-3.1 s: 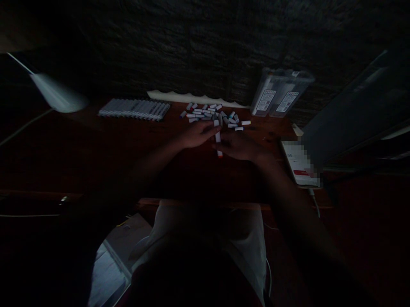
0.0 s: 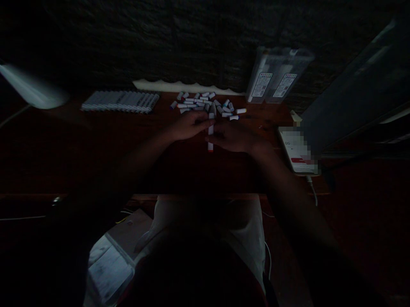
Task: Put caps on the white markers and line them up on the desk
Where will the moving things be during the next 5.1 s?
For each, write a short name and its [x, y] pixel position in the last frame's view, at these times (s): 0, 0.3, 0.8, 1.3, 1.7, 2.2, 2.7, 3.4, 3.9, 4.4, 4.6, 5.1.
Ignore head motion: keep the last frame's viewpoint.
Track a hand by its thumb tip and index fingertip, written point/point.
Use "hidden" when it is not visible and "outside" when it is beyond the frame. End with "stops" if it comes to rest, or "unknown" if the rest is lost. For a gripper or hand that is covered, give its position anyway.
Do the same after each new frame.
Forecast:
white marker: [211, 129] [211, 127] [211, 126] [204, 124] [204, 124] [205, 125] [205, 122] [197, 106] [191, 101] [189, 98] [188, 94] [194, 101]
white marker cap with red end: [211, 147] [210, 144] [210, 143] [211, 144] [209, 144] [209, 144] [211, 143] [215, 154] [214, 133] [214, 113] stops
left hand: [214, 123]/[206, 128] [213, 121]/[207, 127] [212, 121]/[208, 127] [208, 111]/[207, 119] [208, 111]/[203, 122] [209, 111]/[203, 122] [208, 109]/[204, 120] [193, 92]/[194, 107] [183, 83]/[187, 103] [179, 81]/[183, 101] [178, 80]/[182, 101] [186, 83]/[189, 100]
right hand: [204, 139]/[211, 142] [207, 136]/[211, 140] [208, 135]/[207, 137] [208, 136]/[203, 136] [204, 134]/[205, 137] [203, 135]/[208, 139] [205, 133]/[207, 138] [202, 138]/[205, 126] [213, 139]/[212, 133] [213, 119]/[216, 111] stops

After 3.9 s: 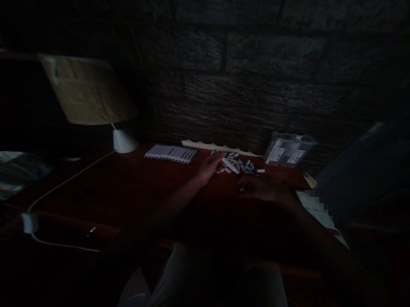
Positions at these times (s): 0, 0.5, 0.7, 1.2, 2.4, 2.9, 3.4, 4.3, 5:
white marker: [227, 163] [226, 161] [226, 159] [230, 164] [230, 162] [226, 160] [234, 166] [255, 162] [261, 168]
white marker cap with red end: [242, 189] [245, 175] [245, 174] [244, 174] [243, 176] [243, 174] [243, 176] [241, 178] [239, 174]
left hand: [225, 153]/[223, 163] [223, 152]/[220, 161] [222, 151]/[220, 161] [228, 154]/[225, 162] [228, 153]/[228, 159] [224, 150]/[225, 154] [232, 158]/[232, 162] [244, 186]/[243, 183] [241, 179]/[241, 177]
right hand: [241, 194]/[239, 188] [243, 179]/[245, 171] [243, 180]/[244, 171] [243, 178]/[243, 171] [240, 179]/[242, 175] [242, 177]/[244, 176] [240, 180]/[242, 175] [245, 173]/[246, 171] [248, 172]/[247, 173]

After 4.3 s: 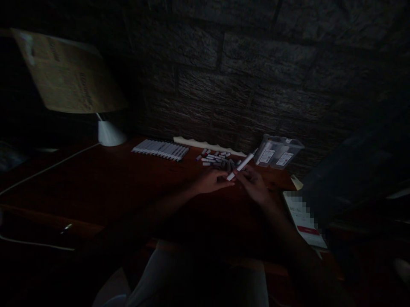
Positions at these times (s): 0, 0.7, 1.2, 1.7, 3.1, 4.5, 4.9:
white marker: [245, 161] [250, 168] [259, 166] [255, 169] [254, 175] [260, 177] [261, 175]
white marker cap with red end: [231, 177] [229, 173] [227, 167] [227, 176] [229, 172] stops
left hand: [233, 185]/[233, 182] [231, 178]/[231, 177] [229, 172]/[231, 172] [231, 180]/[231, 177] [229, 174]/[231, 172] stops
right hand: [235, 172]/[236, 170] [238, 171]/[237, 172] [251, 161]/[248, 173] [244, 166]/[243, 170] [240, 173]/[239, 169] [244, 174]/[243, 169] [245, 170]/[244, 167]

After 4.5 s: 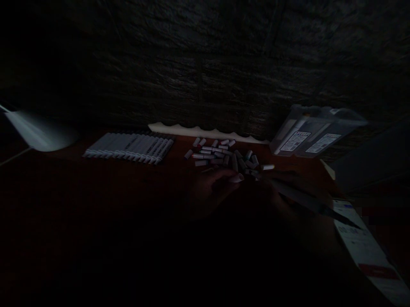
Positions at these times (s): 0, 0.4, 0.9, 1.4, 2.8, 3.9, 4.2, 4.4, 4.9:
white marker: [301, 198] [305, 197] [294, 203] [284, 207] [296, 206] [298, 195] [300, 191] [299, 186] [300, 199]
white marker cap with red end: [236, 178] [234, 179] [234, 180] [235, 183] [237, 183] [236, 186] [235, 179] [238, 184] [237, 189]
left hand: [240, 181]/[240, 179] [242, 183]/[237, 176] [239, 185]/[242, 178] [234, 187]/[242, 178] [240, 188]/[242, 181] [242, 191]/[241, 185] [243, 187]/[244, 183] [245, 190]/[244, 187] [246, 197]/[240, 189]
right hand: [265, 188]/[263, 178] [269, 185]/[266, 176] [261, 195]/[256, 183] [256, 201]/[248, 186] [262, 200]/[257, 184] [267, 184]/[264, 174] [269, 180]/[268, 171] [271, 179]/[269, 169] [261, 195]/[260, 186]

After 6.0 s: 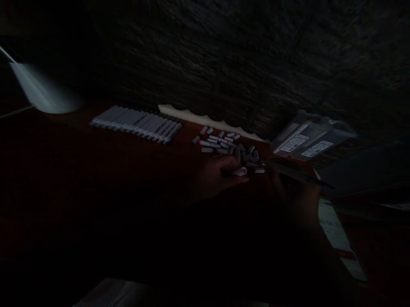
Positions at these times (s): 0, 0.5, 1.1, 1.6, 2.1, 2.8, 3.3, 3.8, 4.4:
white marker: [293, 173] [288, 168] [282, 166] [287, 160] [296, 158] [281, 163] [289, 161] [318, 165] [319, 172]
white marker cap with red end: [240, 171] [241, 174] [239, 170] [239, 162] [235, 162] [209, 152] [212, 152] [231, 168] [243, 196]
left hand: [248, 178]/[240, 176] [250, 184]/[242, 178] [245, 179]/[241, 174] [241, 170]/[241, 164] [239, 168]/[242, 156] [214, 162]/[214, 150] [216, 154]/[216, 154] [227, 170]/[238, 162] [247, 206]/[248, 199]
right hand: [272, 168]/[269, 162] [267, 169]/[266, 172] [271, 166]/[267, 176] [272, 165]/[264, 166] [293, 161]/[297, 146] [281, 165]/[280, 152] [285, 163]/[283, 151] [297, 160]/[281, 173] [288, 164]/[278, 171]

